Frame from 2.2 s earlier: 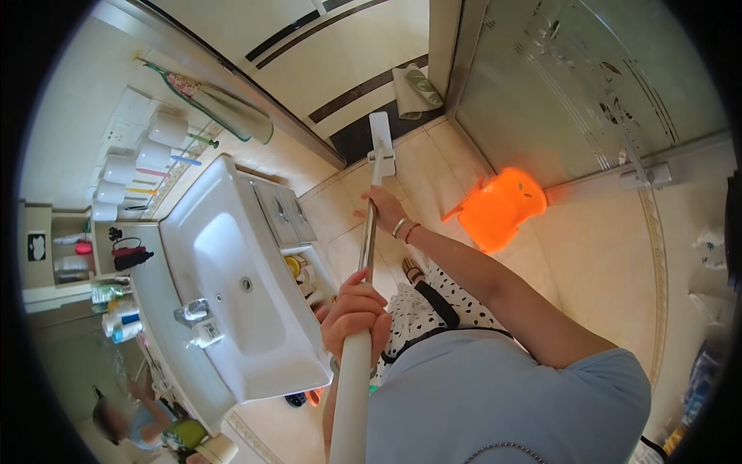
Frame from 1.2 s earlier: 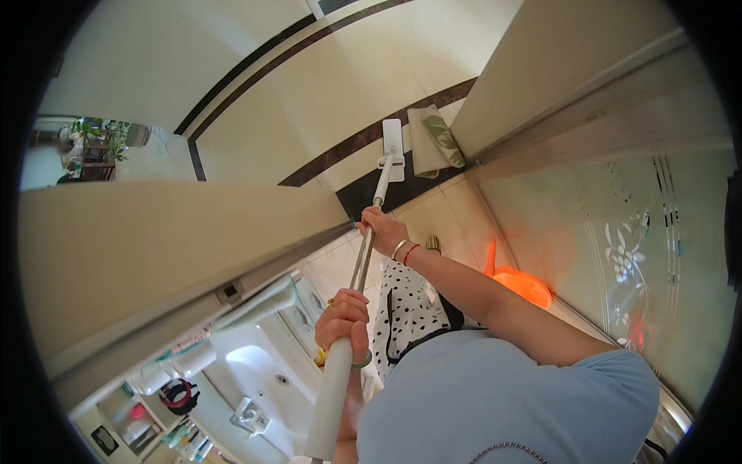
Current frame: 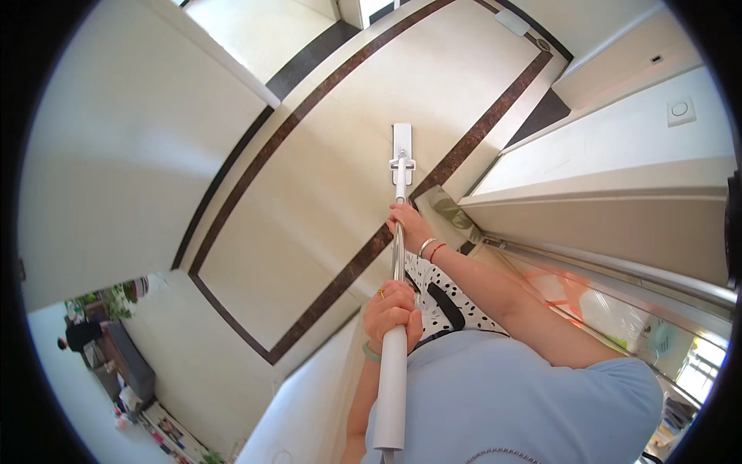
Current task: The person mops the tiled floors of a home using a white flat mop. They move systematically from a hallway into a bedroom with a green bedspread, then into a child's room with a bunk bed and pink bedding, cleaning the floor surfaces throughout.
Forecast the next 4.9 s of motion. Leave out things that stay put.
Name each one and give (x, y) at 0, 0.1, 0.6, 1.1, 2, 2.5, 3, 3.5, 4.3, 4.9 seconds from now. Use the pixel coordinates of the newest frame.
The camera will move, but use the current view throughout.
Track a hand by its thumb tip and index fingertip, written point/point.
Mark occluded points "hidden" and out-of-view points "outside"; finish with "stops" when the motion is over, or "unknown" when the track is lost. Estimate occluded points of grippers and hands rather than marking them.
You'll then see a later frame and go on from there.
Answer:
white flat mop: (399, 244) (397, 221) (388, 141) (378, 71) (433, 44) (380, 44) (461, 25) (496, 6) outside outside
left hand: (420, 305)/(405, 321) (415, 278)/(400, 292) (399, 156)/(383, 164) (374, 38)/(356, 39) outside outside outside outside outside unknown
right hand: (391, 223)/(394, 222) (388, 204)/(391, 202) (381, 144)/(384, 144) (371, 97)/(377, 101) (422, 84)/(424, 83) (358, 97)/(360, 98) (443, 63)/(448, 67) (481, 36)/(487, 39) (486, 6)/(490, 8) outside

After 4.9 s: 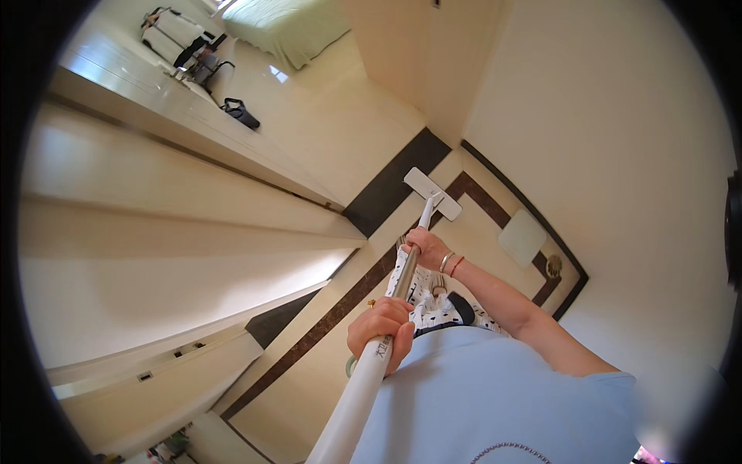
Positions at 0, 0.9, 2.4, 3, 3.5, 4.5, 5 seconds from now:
white flat mop: (410, 262) (375, 180) (345, 34) outside outside outside (301, 11)
left hand: (413, 321)/(401, 332) (380, 194)/(364, 206) (307, 14)/(300, 15) outside outside outside outside
right hand: (404, 247)/(412, 247) (372, 187)/(381, 181) (362, 56)/(366, 56) (411, 17)/(410, 14) (422, 0)/outside (318, 28)/(317, 24) (303, 45)/(304, 45)

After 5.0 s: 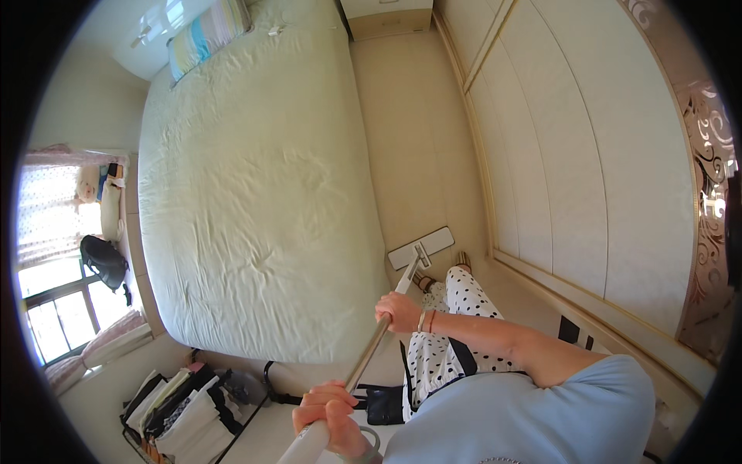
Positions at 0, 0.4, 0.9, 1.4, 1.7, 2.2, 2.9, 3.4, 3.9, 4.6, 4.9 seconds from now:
white flat mop: (379, 332) (385, 249) (400, 104) (409, 77) (402, 82) (406, 160) (401, 329) (404, 313) (435, 230) (456, 342) (483, 375)
left hand: (333, 400)/(331, 410) (364, 346)/(352, 346) (419, 146)/(404, 159) (423, 98)/(415, 105) (395, 100)/(393, 108) (398, 216)/(391, 229) (397, 402)/(384, 414) (410, 406)/(398, 419) (473, 294)/(465, 308) (497, 406)/(496, 418) (521, 432)/(521, 443)
right hand: (381, 318)/(384, 319) (388, 233)/(387, 236) (390, 109)/(401, 109) (401, 90)/(408, 90) (392, 97)/(396, 97) (398, 160)/(407, 162) (392, 301)/(405, 306) (392, 288)/(406, 290) (422, 215)/(427, 208) (452, 324)/(453, 321) (481, 355)/(479, 354)

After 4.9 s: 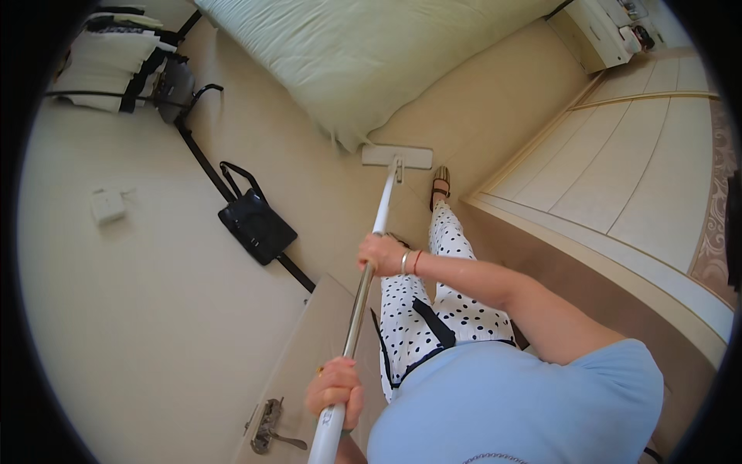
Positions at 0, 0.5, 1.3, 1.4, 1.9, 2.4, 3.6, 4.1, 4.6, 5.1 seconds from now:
white flat mop: (365, 284) (363, 344) (456, 213) (466, 208) (411, 275) (363, 341) (420, 275) (366, 320) (339, 256) (302, 164)
left hand: (364, 384)/(353, 395) (358, 436)/(351, 444) (444, 278)/(436, 289) (461, 271)/(451, 283) (405, 367)/(389, 376) (375, 437)/(358, 445) (423, 360)/(409, 367) (379, 418)/(369, 425) (371, 353)/(362, 365) (345, 235)/(334, 250)
right hand: (365, 267)/(365, 265) (368, 327)/(369, 322) (458, 190)/(459, 190) (469, 184)/(470, 184) (412, 246)/(418, 247) (366, 317)/(369, 313) (425, 241)/(425, 241) (359, 277)/(367, 281) (332, 227)/(341, 227) (294, 147)/(302, 144)

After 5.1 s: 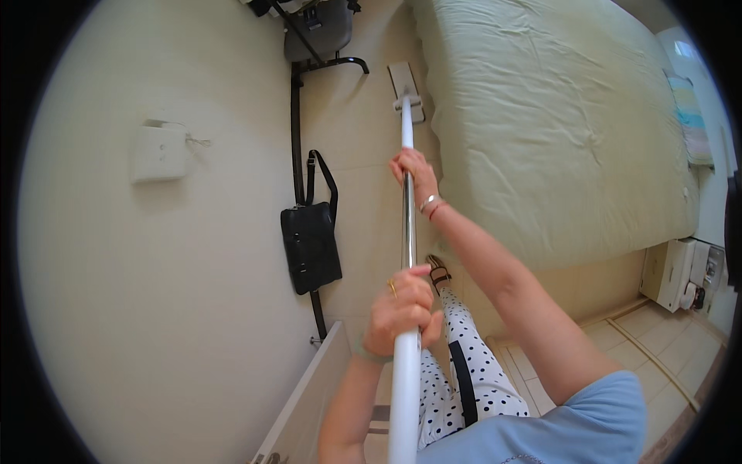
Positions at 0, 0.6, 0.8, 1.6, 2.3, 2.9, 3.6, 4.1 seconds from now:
white flat mop: (409, 200) (380, 241) (377, 288) (404, 420) (480, 350) (449, 356) (397, 435) (408, 439)
left hand: (436, 309)/(423, 320) (376, 354)/(373, 365) (370, 401)/(372, 409) outside (469, 418)/(458, 428) (433, 424)/(425, 433) outside outside
right hand: (391, 165)/(400, 169) (379, 212)/(380, 214) (379, 261)/(379, 263) (408, 395)/(409, 392) (479, 318)/(482, 319) (455, 315)/(455, 318) (404, 409)/(402, 407) (413, 411)/(412, 410)

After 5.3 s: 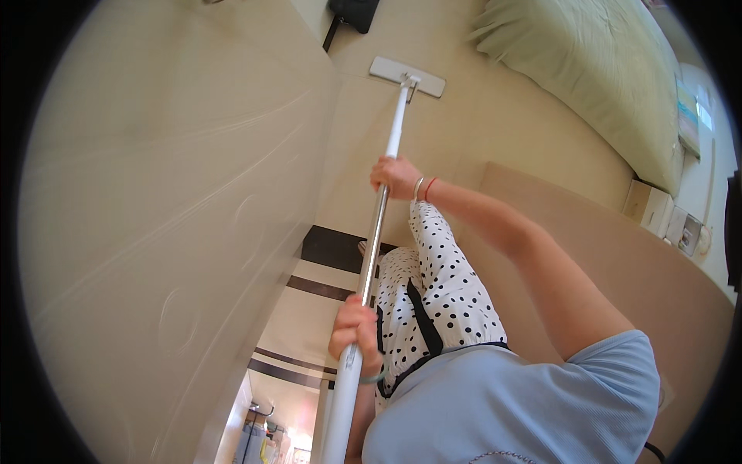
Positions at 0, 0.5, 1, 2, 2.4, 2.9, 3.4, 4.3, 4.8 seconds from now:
white flat mop: (379, 215) (353, 325) (324, 340) (435, 152) (427, 191) (373, 228) (345, 262) (449, 148) (369, 263)
left hand: (363, 327)/(362, 337) (341, 443)/(345, 451) (307, 454)/(312, 456) (418, 233)/(412, 244) (399, 285)/(388, 299) (330, 339)/(319, 350) (305, 387)/(296, 388) (456, 198)/(443, 212) (351, 356)/(347, 369)
right hand: (378, 190)/(376, 191) (354, 305)/(350, 304) (332, 318)/(331, 313) (436, 125)/(434, 124) (424, 169)/(428, 170) (368, 207)/(376, 210) (351, 249)/(356, 247) (441, 131)/(449, 126) (375, 239)/(371, 239)

